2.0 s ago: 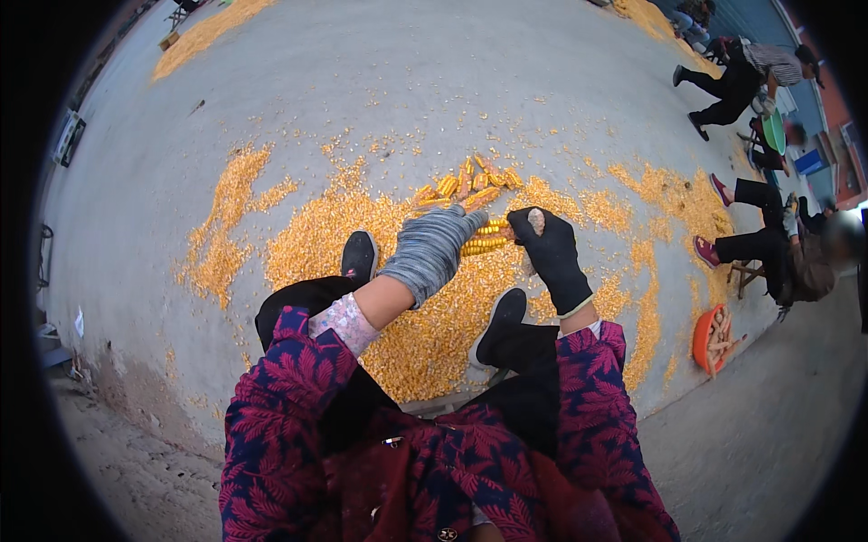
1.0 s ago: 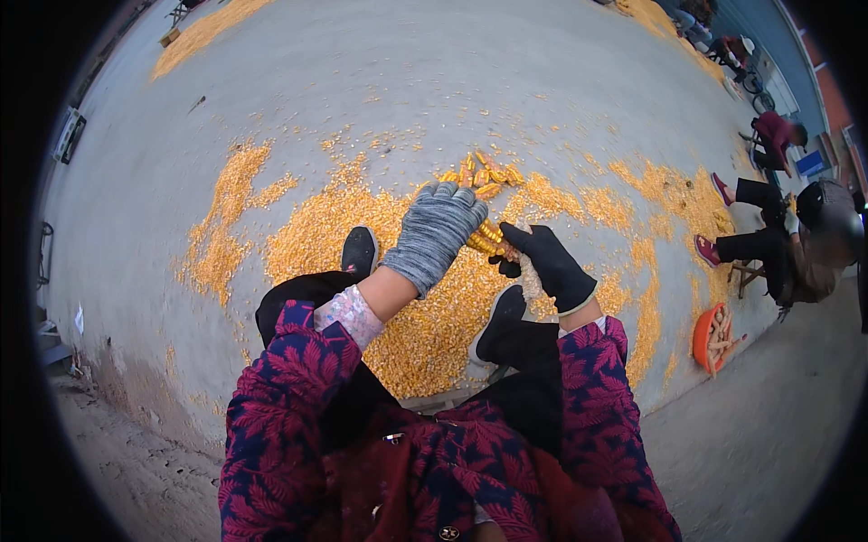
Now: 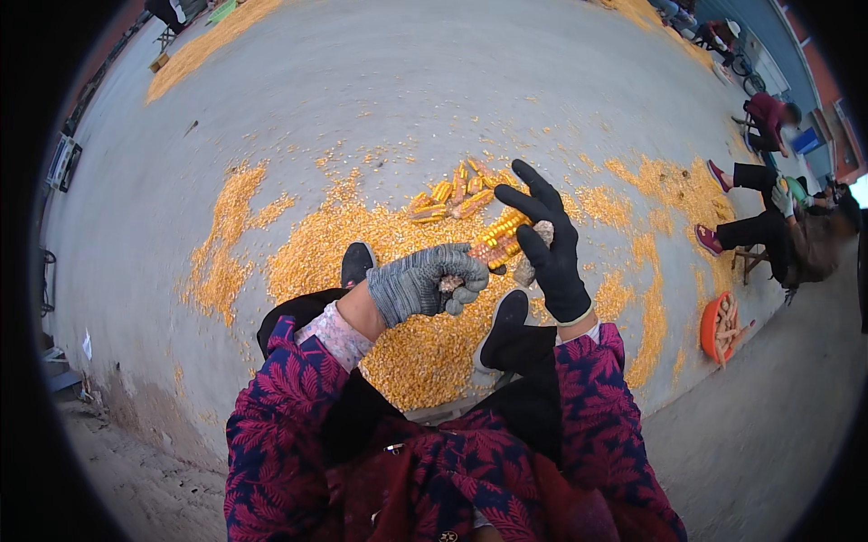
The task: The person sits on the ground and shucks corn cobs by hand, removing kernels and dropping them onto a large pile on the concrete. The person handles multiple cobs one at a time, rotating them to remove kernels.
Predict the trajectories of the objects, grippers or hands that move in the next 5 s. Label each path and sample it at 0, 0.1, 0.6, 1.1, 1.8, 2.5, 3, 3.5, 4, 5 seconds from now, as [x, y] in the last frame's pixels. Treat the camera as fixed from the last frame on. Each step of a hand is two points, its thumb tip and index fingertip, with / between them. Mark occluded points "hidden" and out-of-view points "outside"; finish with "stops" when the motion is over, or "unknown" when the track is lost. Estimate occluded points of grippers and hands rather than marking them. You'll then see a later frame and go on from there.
ear of yellow corn with a reddish cob: [496, 243] [491, 261] [488, 259] [493, 261] [505, 251] [496, 248] [485, 269] [481, 227] [489, 248] [489, 229]
pale bare corn cob: [533, 252] [531, 257] [524, 237] [529, 260] [548, 257] [541, 252] [532, 225] [547, 245] [521, 249] [516, 247]
left hand: [479, 265]/[474, 280] [491, 283]/[480, 300] [485, 292]/[474, 277] [494, 296]/[497, 300] [500, 276]/[502, 289] [493, 285]/[496, 293] [490, 300]/[480, 298] [493, 268]/[480, 272] [489, 292]/[487, 289] [498, 259]/[488, 274]
right hand: [513, 229]/[509, 199] [502, 247]/[492, 224] [528, 185]/[510, 199] [523, 210]/[500, 229] [567, 198]/[522, 192] [558, 198]/[519, 188] [509, 210]/[495, 236] [565, 193]/[531, 180] [519, 201]/[502, 212] [538, 200]/[523, 193]

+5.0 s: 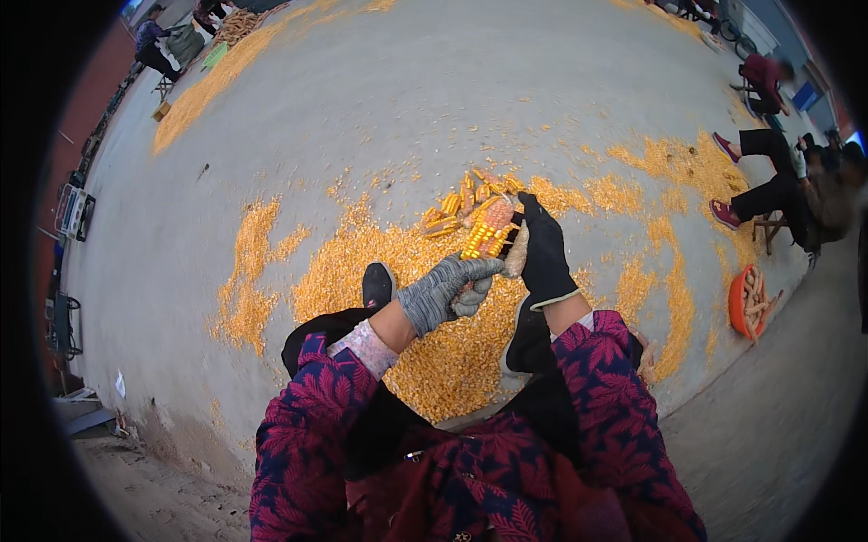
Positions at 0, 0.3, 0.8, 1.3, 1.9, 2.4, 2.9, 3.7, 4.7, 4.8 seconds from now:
ear of yellow corn with a reddish cob: [487, 234] [465, 221] [471, 252] [483, 252] [473, 252] [481, 249] [481, 262] [470, 278] [485, 259] [473, 266]
pale bare corn cob: [518, 248] [526, 225] [492, 247] [516, 243] [500, 236] [505, 216] [508, 232] [490, 253] [516, 252] [494, 256]
left hand: [498, 263]/[490, 278] [481, 250]/[480, 243] [489, 279]/[487, 269] [494, 285]/[482, 274] [485, 287]/[472, 281] [485, 283]/[465, 256] [496, 290]/[497, 292] [495, 291]/[483, 297] [487, 287]/[475, 276] [491, 287]/[486, 282]
right hand: [531, 199]/[518, 195] [543, 197]/[525, 194] [470, 252]/[470, 221] [491, 223]/[478, 219] [477, 223]/[470, 229] [484, 217]/[484, 220] [484, 224]/[482, 226] [465, 257]/[471, 247] [494, 243]/[484, 229] [479, 256]/[473, 244]

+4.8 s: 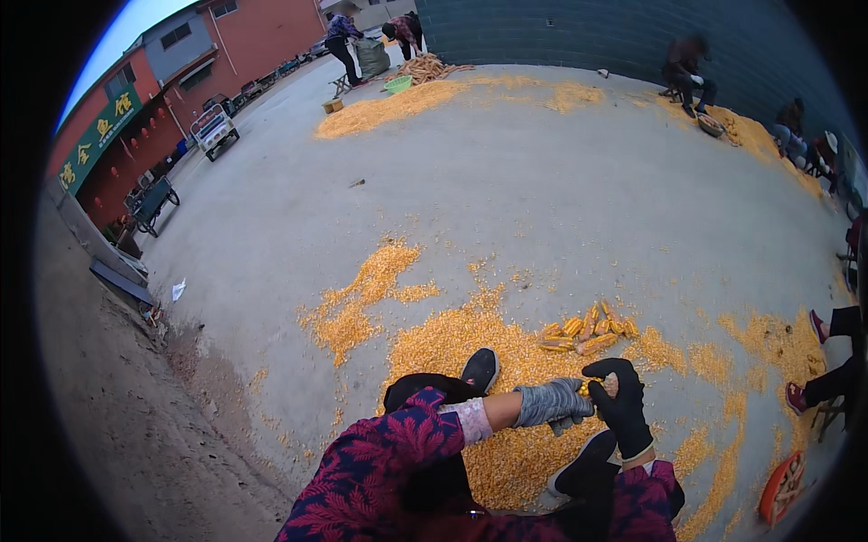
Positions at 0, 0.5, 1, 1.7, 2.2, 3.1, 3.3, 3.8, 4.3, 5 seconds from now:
ear of yellow corn with a reddish cob: [589, 388] [598, 404] [561, 403] [591, 364] [600, 348] [633, 345] [637, 344] [606, 346] [585, 313] [591, 330]
pale bare corn cob: [610, 386] [608, 403] [579, 386] [601, 392] [595, 377] [624, 378] [632, 378] [623, 375] [608, 364] [611, 358]
small broken cob tip: hidden hidden hidden [565, 388] [559, 352] hidden hidden hidden hidden hidden
left hand: [595, 410]/[590, 404] [592, 433]/[570, 434] [569, 419]/[559, 425] [593, 366]/[587, 352] [561, 344]/[569, 328] [691, 390]/[707, 365] [626, 308]/[625, 290] [606, 301]/[617, 299] [600, 315]/[588, 299] [595, 299]/[601, 299]
right hand: [598, 382]/[599, 370] [587, 398]/[588, 387] [569, 377]/[565, 392] [615, 352]/[603, 354] [624, 347]/[607, 344] [631, 335]/[616, 325] [658, 343]/[641, 339] [628, 343]/[615, 332] [606, 339]/[600, 323] [594, 339]/[603, 322]

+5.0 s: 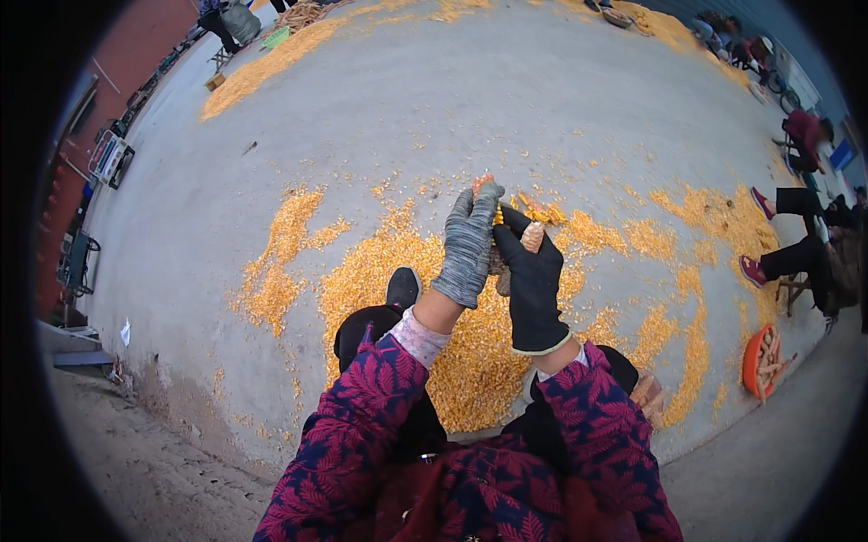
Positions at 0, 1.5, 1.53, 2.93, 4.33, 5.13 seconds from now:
ear of yellow corn with a reddish cob: [494, 221] [490, 242] [489, 240] [472, 246] [480, 255] [471, 242]
pale bare corn cob: [525, 248] [525, 229] [525, 228] [512, 240] [514, 240] [495, 285]
left hand: [489, 186]/[498, 186] [469, 186]/[490, 201] [469, 186]/[491, 202] [456, 181]/[479, 204] [461, 194]/[494, 209] [432, 187]/[454, 197]
right hand: [499, 230]/[507, 210] [501, 213]/[497, 206] [506, 213]/[500, 207] [486, 228]/[485, 233] [487, 225]/[486, 227] [489, 225]/[477, 222]

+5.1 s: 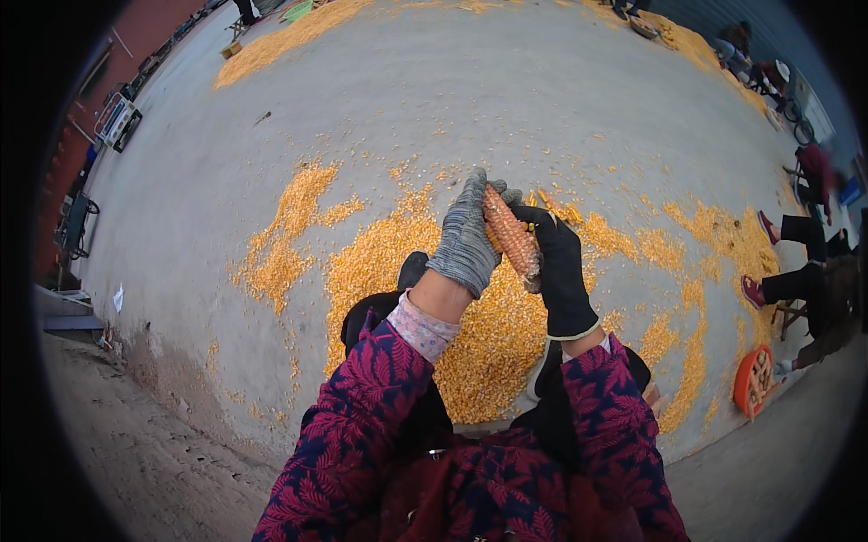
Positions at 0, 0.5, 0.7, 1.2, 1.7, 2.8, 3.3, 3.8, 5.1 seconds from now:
ear of yellow corn with a reddish cob: [510, 232] [529, 224] [518, 237] [512, 253] [518, 247] [512, 244] [509, 232] [526, 257] [499, 213]
pale bare corn cob: [532, 278] [541, 274] [542, 232] [543, 248] [530, 281] [525, 274] [535, 235] [537, 239] [529, 245]
left hand: [475, 172]/[496, 185] [501, 172]/[516, 171] [510, 179]/[516, 180] [524, 186]/[525, 193] [514, 182]/[519, 186] [508, 180]/[511, 184] [522, 192]/[519, 184] [527, 198]/[530, 186] [475, 170]/[474, 169]
right hand: [534, 217]/[519, 212] [545, 213]/[521, 223] [519, 225]/[516, 219] [525, 228]/[522, 244] [533, 217]/[520, 227] [529, 218]/[513, 219] [515, 222]/[518, 211] [527, 217]/[516, 221] [514, 225]/[524, 208]

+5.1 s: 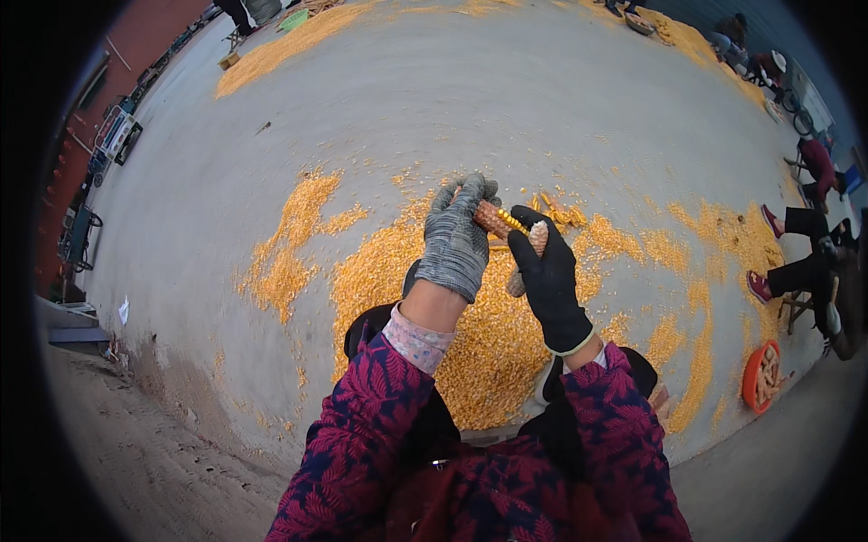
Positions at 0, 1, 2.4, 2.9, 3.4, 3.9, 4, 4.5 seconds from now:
ear of yellow corn with a reddish cob: [499, 221] [510, 259] [495, 237] [567, 244] [635, 409] [635, 409] [635, 409] hidden
pale bare corn cob: [529, 255] [517, 287] [551, 256] [614, 280] [635, 477] [633, 471] [634, 470] [599, 265]
left hand: [472, 180]/[472, 179] [488, 196]/[501, 226] [459, 178]/[457, 210] [476, 186]/[494, 194] [487, 211]/[507, 210] [497, 216]/[514, 221] [502, 218]/[516, 225] [472, 200]/[480, 223]
right hand: [514, 235]/[523, 217] [512, 226]/[505, 230] [536, 223]/[533, 232] [598, 292]/[606, 274] [658, 445]/[652, 452] [654, 436]/[649, 444] [661, 430]/[655, 435] [599, 267]/[601, 265]

